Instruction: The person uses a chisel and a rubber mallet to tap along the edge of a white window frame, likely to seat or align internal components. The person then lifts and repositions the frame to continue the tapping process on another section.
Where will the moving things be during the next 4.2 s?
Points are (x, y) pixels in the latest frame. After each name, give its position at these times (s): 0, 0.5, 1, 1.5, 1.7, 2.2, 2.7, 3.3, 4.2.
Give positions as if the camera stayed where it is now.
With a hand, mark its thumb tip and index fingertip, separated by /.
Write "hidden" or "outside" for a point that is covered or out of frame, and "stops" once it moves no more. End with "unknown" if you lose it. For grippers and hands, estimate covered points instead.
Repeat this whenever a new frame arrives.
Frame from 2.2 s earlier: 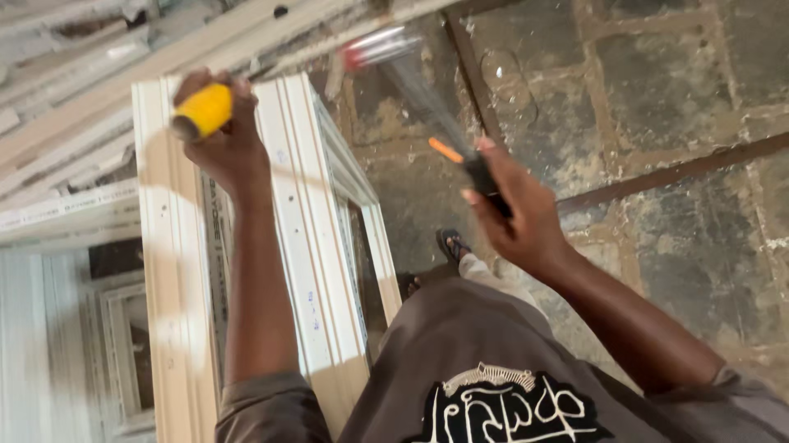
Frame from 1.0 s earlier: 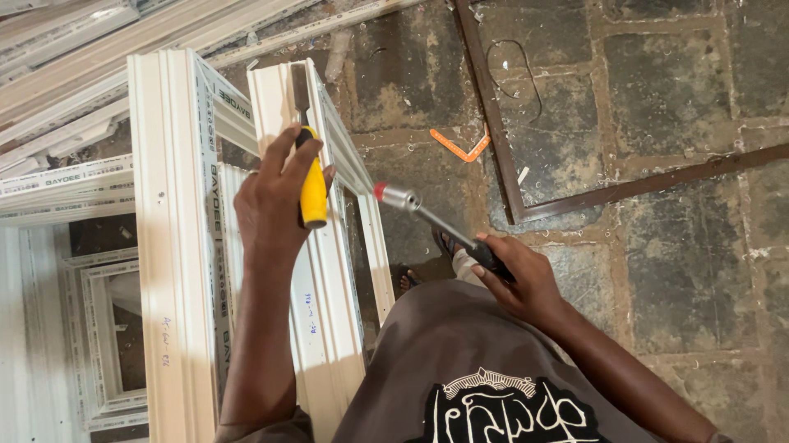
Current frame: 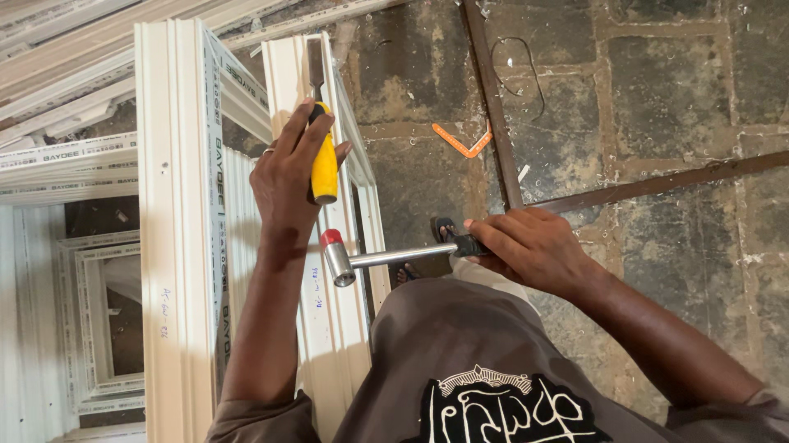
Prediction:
red-tipped mallet with steel shaft: (417, 253) (414, 235) (430, 284) (419, 211) (431, 236) (440, 272) (438, 265) (437, 269) (442, 245)
right hand: (475, 258)/(472, 220) (490, 181)/(465, 186) (479, 183)/(461, 202) (501, 163)/(474, 168) (504, 157)/(478, 168) (500, 205)/(479, 215) (500, 192)/(475, 206) (496, 196)/(474, 208) (510, 175)/(482, 187)

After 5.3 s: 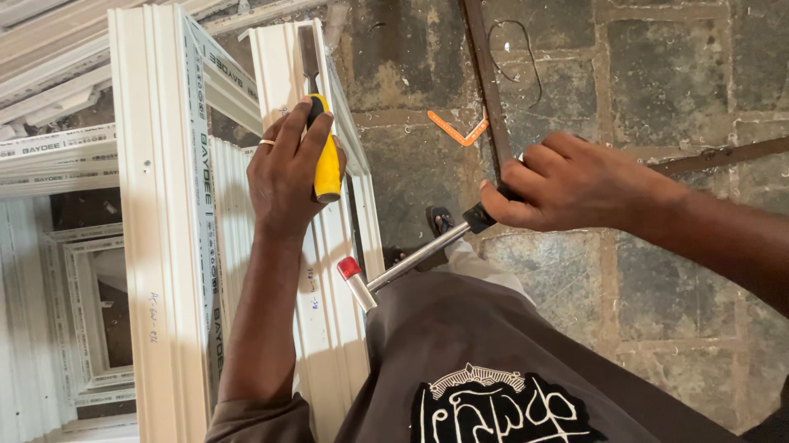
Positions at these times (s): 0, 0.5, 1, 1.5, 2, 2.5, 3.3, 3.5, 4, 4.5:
yellow-handled chisel: (318, 116) (319, 112) (324, 107) (322, 104) (321, 112) (315, 101) (323, 111) (322, 108) (324, 98) (324, 112)
red-tipped mallet with steel shaft: (441, 241) (432, 240) (445, 310) (436, 195) (469, 321) (433, 208) (458, 318) (439, 267) (435, 195) (438, 258)
left hand: (335, 141)/(326, 115) (336, 134)/(326, 106) (336, 125)/(328, 95) (338, 129)/(330, 95) (334, 138)/(328, 108) (332, 134)/(326, 96) (336, 139)/(330, 105) (335, 137)/(331, 103) (335, 131)/(330, 92) (341, 145)/(334, 110)
right hand: (514, 176)/(492, 188) (506, 173)/(479, 185) (502, 198)/(487, 218) (529, 171)/(502, 170) (509, 186)/(499, 210) (519, 180)/(495, 175) (522, 182)/(489, 217) (512, 193)/(494, 199) (524, 173)/(493, 178) (508, 208)/(487, 215)

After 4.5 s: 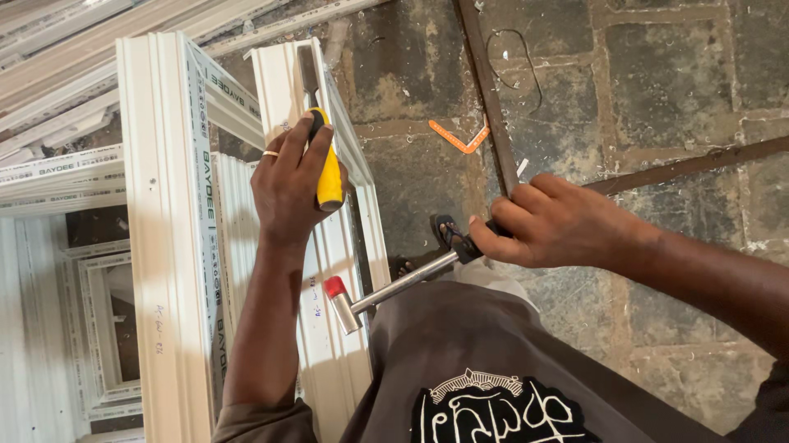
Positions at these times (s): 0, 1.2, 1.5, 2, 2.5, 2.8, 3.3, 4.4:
red-tipped mallet with steel shaft: (432, 267) (430, 312) (434, 271) (431, 246) (432, 297) (427, 267) (418, 209) (439, 299)
left hand: (337, 160)/(328, 127) (325, 148)/(318, 113) (332, 157)/(325, 126) (333, 159)/(328, 126) (333, 158)/(327, 125) (329, 154)/(321, 123) stops
right hand: (499, 216)/(478, 223) (491, 213)/(474, 230) (496, 204)/(473, 218) (492, 186)/(463, 190) (495, 210)/(475, 226) (491, 198)/(471, 209) (497, 176)/(470, 183) (491, 187)/(470, 208)

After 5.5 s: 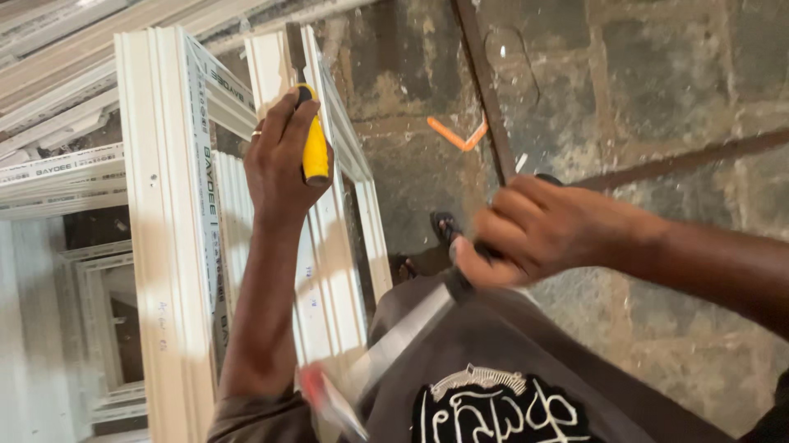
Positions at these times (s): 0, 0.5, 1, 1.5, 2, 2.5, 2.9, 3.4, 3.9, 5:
yellow-handled chisel: (307, 106) (275, 107) (273, 102) (285, 125) (294, 135) (301, 133) (296, 130) (294, 126) (299, 120) (247, 122)
red-tipped mallet with steel shaft: (425, 315) (441, 220) (493, 150) (473, 147) (454, 136) (461, 150) (451, 148) (423, 206) (429, 206) (409, 217)
left hand: (320, 137)/(313, 101) (295, 127)/(273, 115) (291, 124)/(271, 108) (304, 141)/(283, 137) (305, 158)/(294, 152) (315, 150)/(298, 146) (305, 149)/(293, 132) (306, 140)/(290, 123) (313, 132)/(295, 112) (266, 125)/(230, 121)
right hand: (483, 202)/(459, 228) (487, 226)/(491, 200) (488, 186)/(494, 184) (469, 177)/(473, 169) (454, 170)/(459, 162) (467, 183)/(470, 170) (471, 180)/(474, 158) (476, 184)/(468, 149) (492, 130)/(457, 133) (467, 226)/(456, 190)

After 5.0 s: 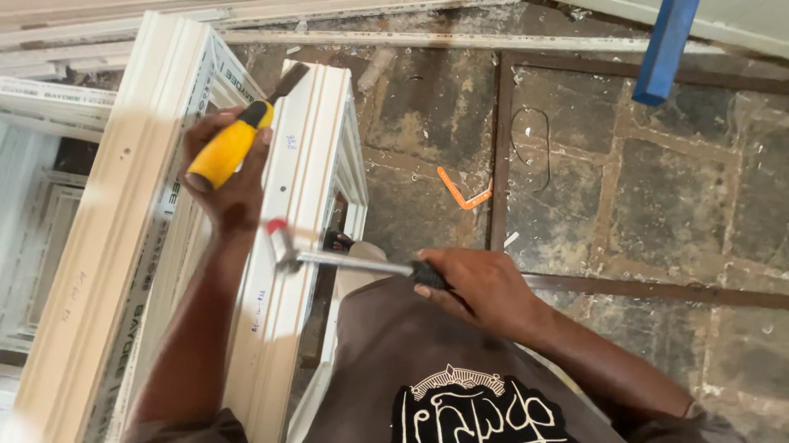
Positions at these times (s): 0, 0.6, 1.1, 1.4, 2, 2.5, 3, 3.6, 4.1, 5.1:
yellow-handled chisel: (249, 124) (202, 93) (238, 85) (251, 81) (248, 89) (255, 95) (261, 101) (283, 95) (235, 98) (245, 110)
red-tipped mallet with steel shaft: (372, 266) (398, 248) (397, 249) (399, 249) (359, 212) (291, 274) (297, 352) (332, 373) (349, 270) (371, 264)
left hand: (266, 133)/(233, 119) (184, 74)/(164, 55) (248, 72)/(243, 57) (270, 66)/(229, 54) (261, 71)/(234, 64) (276, 86)/(244, 78) (277, 86)/(245, 77) (308, 88)/(279, 77) (244, 90)/(198, 78) (257, 102)/(243, 96)
right hand: (425, 294)/(427, 256) (436, 288)/(440, 259) (434, 290)/(439, 262) (434, 289)/(440, 262) (426, 246)/(429, 203) (389, 238)/(369, 209) (388, 252)/(378, 245) (402, 286)/(392, 283) (399, 298)/(404, 260) (409, 300)/(411, 269)

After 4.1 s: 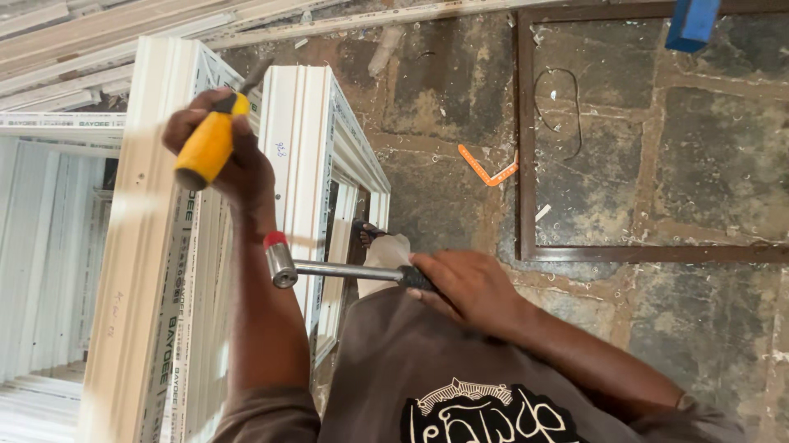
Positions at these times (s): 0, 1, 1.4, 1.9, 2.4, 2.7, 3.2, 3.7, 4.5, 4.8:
yellow-handled chisel: (229, 119) (243, 127) (229, 114) (255, 115) (269, 111) (268, 111) (281, 98) (273, 71) (289, 69) (288, 75)
red-tipped mallet with steel shaft: (364, 272) (386, 263) (403, 246) (424, 230) (421, 238) (422, 238) (427, 185) (309, 178) (382, 128) (360, 172)
left hand: (236, 110)/(192, 104) (254, 117)/(239, 114) (251, 105)/(212, 103) (278, 104)/(235, 101) (299, 102)/(263, 91) (297, 104)/(260, 92) (313, 83)/(291, 79) (307, 58)/(290, 61) (317, 56)/(303, 58) (324, 66)/(307, 67)
right hand: (416, 295)/(418, 258) (428, 297)/(428, 264) (435, 285)/(439, 255) (449, 275)/(449, 255) (445, 281)/(448, 258) (446, 281)/(449, 258) (468, 237)/(477, 194) (439, 205)/(461, 129) (456, 174)/(461, 117) (444, 199)/(452, 135)

